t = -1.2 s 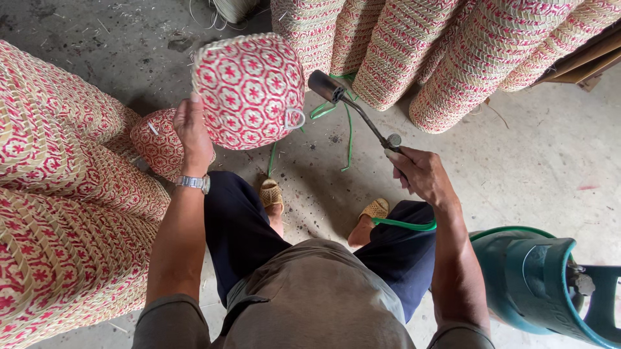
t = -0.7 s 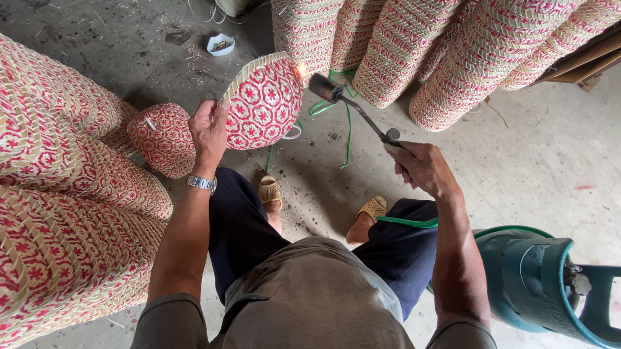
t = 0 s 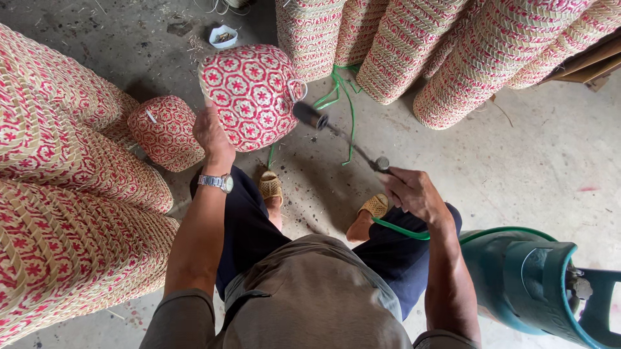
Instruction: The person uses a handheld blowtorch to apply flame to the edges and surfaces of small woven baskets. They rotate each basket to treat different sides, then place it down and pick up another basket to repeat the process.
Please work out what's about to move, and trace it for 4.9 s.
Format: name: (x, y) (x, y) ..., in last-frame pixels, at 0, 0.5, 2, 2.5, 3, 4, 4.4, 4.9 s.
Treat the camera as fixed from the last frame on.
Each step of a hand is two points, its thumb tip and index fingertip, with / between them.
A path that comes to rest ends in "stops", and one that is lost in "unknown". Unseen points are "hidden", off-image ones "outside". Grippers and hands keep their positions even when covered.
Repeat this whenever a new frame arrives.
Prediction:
small red-patterned woven basket: (250, 97) (251, 101) (206, 96) (160, 114) (146, 125) (152, 131) (153, 138) (170, 134)
gas blowtorch with green hose: (351, 143) (367, 114) (353, 119) (315, 113) (309, 109) (325, 115) (323, 118) (387, 91)
left hand: (207, 102)/(218, 108) (191, 107)/(206, 99) (168, 130)/(173, 115) (149, 154)/(155, 142) (167, 126)/(136, 133) (144, 117)/(119, 107) (162, 130)/(121, 113) (253, 232)/(244, 218)
right hand: (384, 175)/(385, 187) (397, 152)/(401, 174) (378, 152)/(382, 175) (340, 140)/(345, 158) (330, 133)/(334, 148) (342, 141)/(343, 150) (340, 144)/(342, 155) (370, 142)/(373, 144)

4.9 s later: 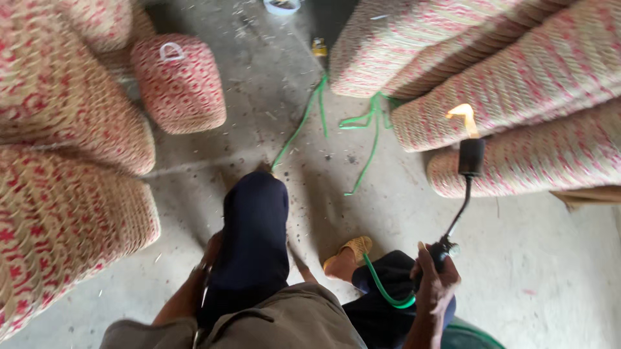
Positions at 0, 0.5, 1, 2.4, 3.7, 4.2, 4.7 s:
gas blowtorch with green hose: (464, 206) (556, 290) (603, 348) (486, 285) (458, 298) stops
left hand: (233, 247)/(228, 226) (236, 235)/(232, 227) (328, 241)/(331, 223) (353, 239)/(361, 231) unknown
right hand: (422, 249)/(421, 248) (496, 311)/(484, 310) (520, 342)/(523, 335) (463, 280)/(456, 281) (444, 286)/(436, 287) (420, 279)/(434, 294) (422, 275)/(431, 285)

